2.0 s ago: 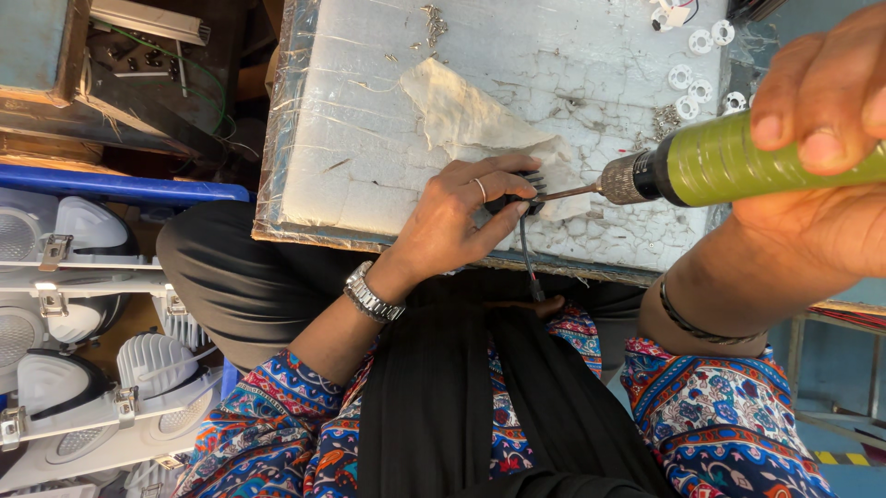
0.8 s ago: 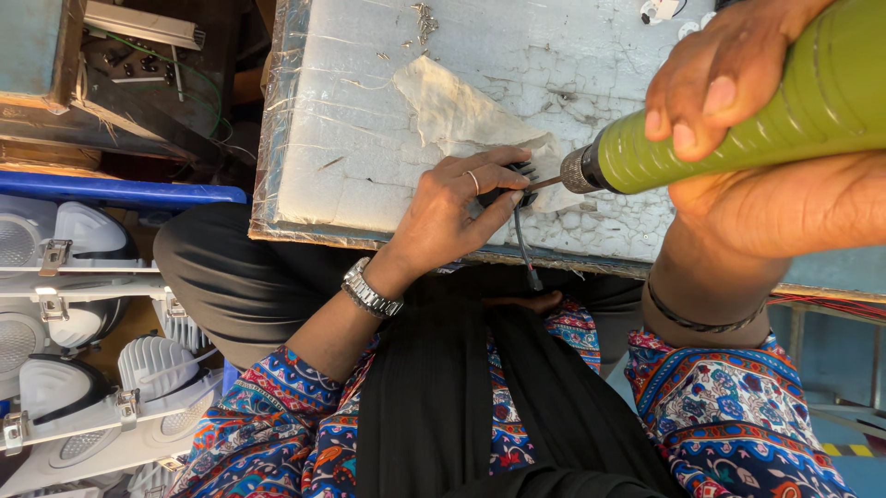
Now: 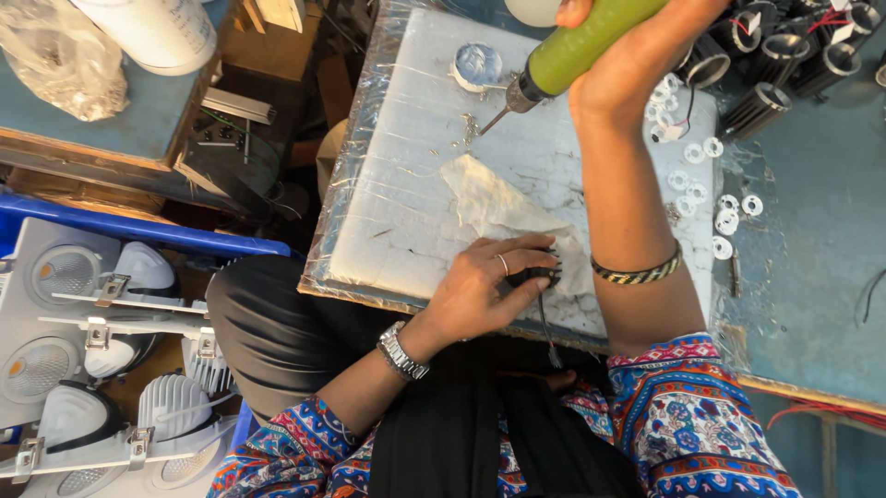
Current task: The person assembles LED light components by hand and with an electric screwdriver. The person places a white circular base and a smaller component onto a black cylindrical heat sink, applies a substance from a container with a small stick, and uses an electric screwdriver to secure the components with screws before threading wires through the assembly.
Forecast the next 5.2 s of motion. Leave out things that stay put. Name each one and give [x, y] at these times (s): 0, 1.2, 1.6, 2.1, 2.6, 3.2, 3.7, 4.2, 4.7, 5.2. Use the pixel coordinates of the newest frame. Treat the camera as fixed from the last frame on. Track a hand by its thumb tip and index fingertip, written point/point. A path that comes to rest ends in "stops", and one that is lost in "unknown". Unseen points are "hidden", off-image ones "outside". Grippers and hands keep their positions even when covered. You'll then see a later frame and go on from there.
green electric screwdriver: [568, 53] [734, 211] [732, 219] [712, 238] [702, 248] [696, 244] [671, 241] [639, 243] [677, 230] [663, 242]
left hand: [542, 285]/[548, 264] [538, 266]/[530, 251] [544, 272]/[536, 257] [549, 301]/[544, 264] [539, 276]/[545, 259] [536, 287]/[541, 242] [547, 303]/[544, 238] [551, 308]/[547, 238] [533, 300]/[552, 232] [533, 299]/[548, 239]
right hand: outside outside/[802, 207] outside/[806, 217] outside/[783, 221] outside/[779, 229] outside/[776, 223] [884, 293]/[759, 215] [853, 298]/[729, 211] [881, 252]/[780, 205] [819, 248]/[769, 224]

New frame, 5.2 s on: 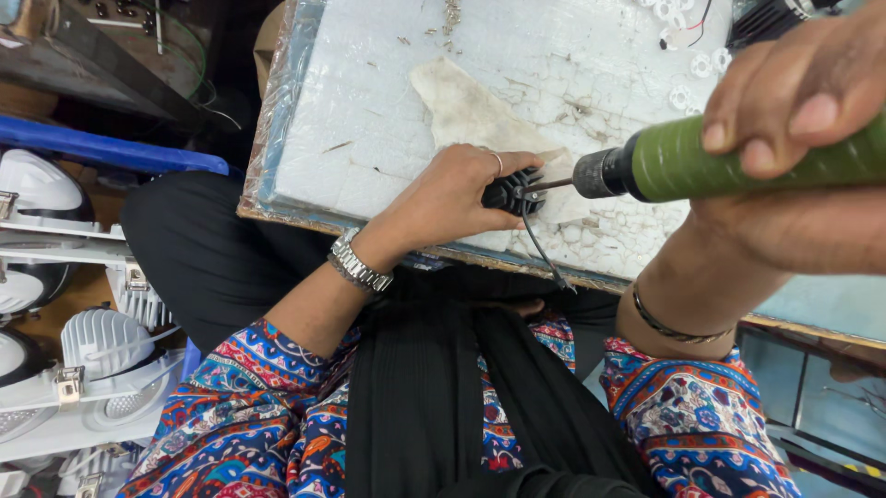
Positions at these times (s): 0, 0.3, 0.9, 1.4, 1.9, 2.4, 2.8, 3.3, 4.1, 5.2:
green electric screwdriver: [685, 158] [682, 155] [681, 160] [754, 152] [723, 147] [677, 162] [670, 163] [802, 46] hidden outside
black heat sink with wired LED: [514, 191] [513, 191] [520, 194] [515, 190] [515, 190] [516, 190] [515, 186] [514, 183] [370, 90] [590, 101]
left hand: [518, 230]/[538, 160] [518, 228]/[538, 157] [525, 232]/[547, 158] [517, 218]/[546, 156] [516, 218]/[543, 158] [518, 219]/[546, 158] [520, 217]/[542, 158] [517, 217]/[542, 146] [404, 141]/[347, 59] [606, 36]/[612, 66]
right hand: outside/[819, 133] outside/[810, 128] [824, 165]/[829, 146] [873, 174]/[877, 156] [876, 169]/[848, 147] [860, 178]/[837, 161] [820, 154]/[843, 155] outside [523, 145]/[502, 122] [547, 149]/[551, 132]

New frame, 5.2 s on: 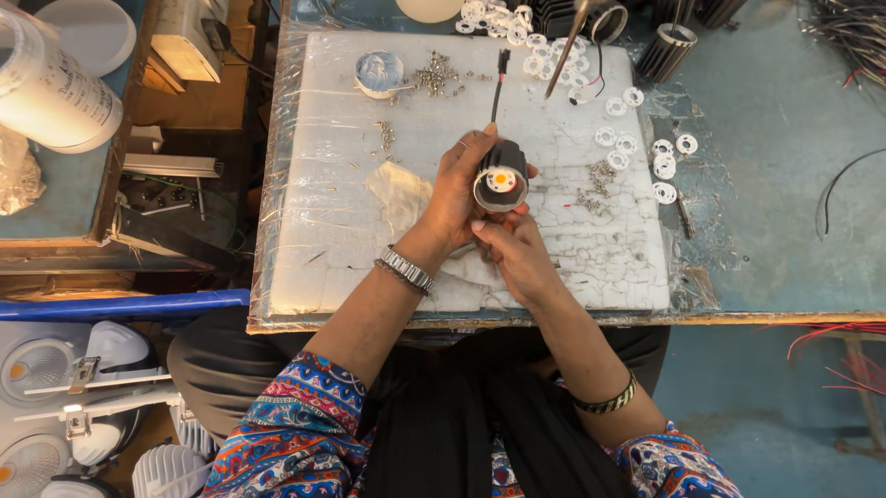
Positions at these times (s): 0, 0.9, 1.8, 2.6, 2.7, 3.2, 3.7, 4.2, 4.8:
black heat sink with wired LED: [500, 177] [476, 151] [519, 193] [564, 216] [578, 227] [822, 141] hidden hidden hidden
black heat sink with wired LED: [664, 54] [664, 54] [664, 54] [664, 54] [664, 54] [664, 54] [664, 54] [673, 56] [657, 86]
left hand: [487, 127]/[508, 145] [437, 117]/[484, 119] [516, 170]/[516, 160] [489, 148]/[516, 154] [492, 150]/[518, 158] [510, 161]/[523, 186] [504, 150]/[519, 177] [485, 129]/[509, 155] [488, 138]/[504, 159]
right hand: [478, 225]/[480, 208] [467, 237]/[528, 160] [475, 233]/[523, 165] [606, 206]/[550, 181] [634, 217]/[570, 206] [811, 153]/[855, 126] [752, 85]/[804, 45] [649, 72]/[672, 50] [669, 62]/[634, 71]

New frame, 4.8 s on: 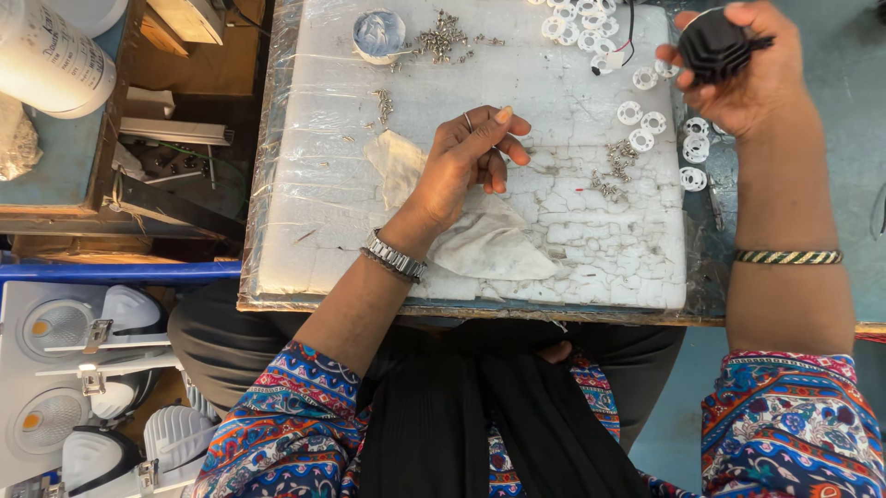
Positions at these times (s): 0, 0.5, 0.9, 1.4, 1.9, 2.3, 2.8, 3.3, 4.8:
black heat sink with wired LED: [716, 46] [709, 34] [543, 124] [525, 158] [489, 138] [481, 157] [468, 164] [475, 158] [506, 163]
left hand: [502, 112]/[522, 136] [518, 125]/[531, 135] [549, 187]/[527, 90] [537, 188]/[531, 119] [507, 161]/[502, 86] [520, 161]/[506, 103] [516, 159]/[505, 106] [517, 162]/[509, 109] [522, 161]/[523, 118]
right hand: [735, 15]/[689, 28] [736, 22]/outside [537, 152]/[546, 111] [525, 189]/[535, 160] [530, 158]/[538, 141] [526, 153]/[535, 135] [519, 155]/[522, 140] [511, 160]/[517, 146] [506, 180]/[512, 172]

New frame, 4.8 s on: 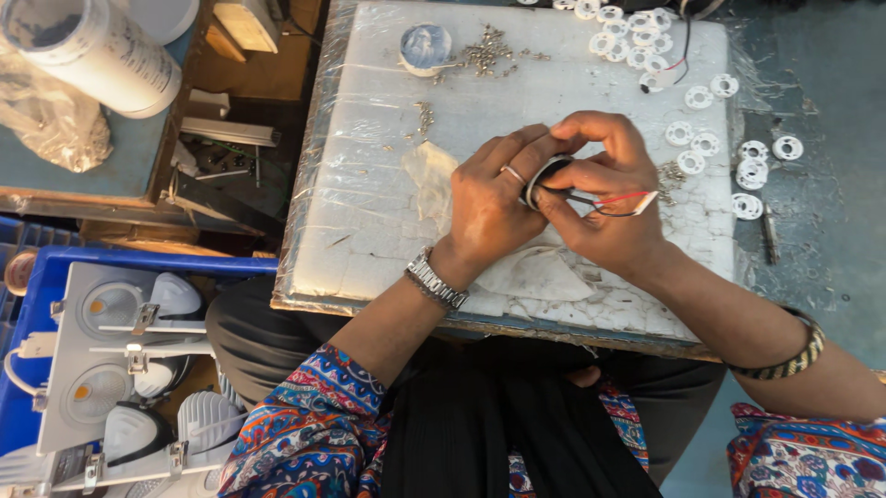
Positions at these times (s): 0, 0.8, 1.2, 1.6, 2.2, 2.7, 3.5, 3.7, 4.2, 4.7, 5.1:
black heat sink with wired LED: [548, 183] [549, 179] [550, 183] [544, 188] [552, 180] [580, 131] [595, 151] [597, 149] [660, 107] [659, 116] [641, 139]
left hand: [559, 178]/[565, 136] [552, 185]/[560, 142] [545, 189]/[560, 144] [542, 186]/[560, 140] [569, 206]/[551, 113] [557, 161]/[544, 111] [576, 191]/[554, 212] [578, 191]/[558, 210] [574, 218]/[574, 214] [553, 180]/[575, 169] [559, 197]/[575, 196]
right hand: [542, 195]/[549, 188] [551, 195]/[555, 190] [542, 200]/[545, 193] [545, 196]/[545, 188] [531, 205]/[579, 88] [584, 150]/[621, 55] [577, 134]/[614, 74] [579, 133]/[617, 76] [646, 86]/[696, 37] [611, 147]/[720, 35] [595, 173]/[683, 59]

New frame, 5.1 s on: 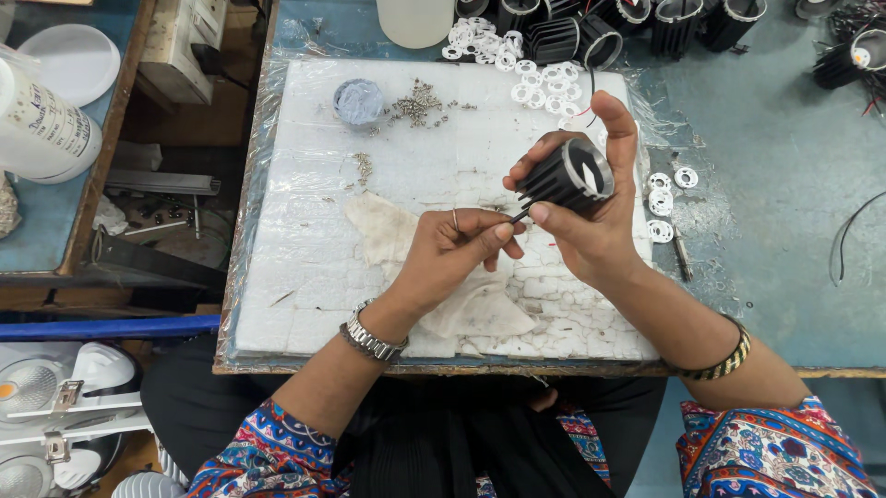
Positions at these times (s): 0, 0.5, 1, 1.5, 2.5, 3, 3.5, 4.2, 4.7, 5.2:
black heat sink with wired LED: [568, 177] [535, 186] [530, 190] [540, 206] [548, 208] [542, 224] [506, 202] [472, 222] [472, 229] [471, 234]
left hand: [505, 230]/[520, 228] [505, 227]/[510, 224] [506, 229]/[504, 227] [501, 244]/[508, 241] [495, 232]/[494, 228] [493, 219]/[496, 213] [464, 203]/[468, 187] [493, 247]/[475, 189] [494, 263]/[481, 189] [492, 264]/[478, 214]
right hand: [532, 209]/[593, 108] [532, 193]/[528, 140] [523, 211]/[528, 144] [523, 246]/[541, 156] [516, 245]/[560, 157] [496, 238]/[538, 181] [489, 238]/[506, 153] [491, 256]/[479, 213] [492, 238]/[486, 224] [504, 236]/[492, 235]

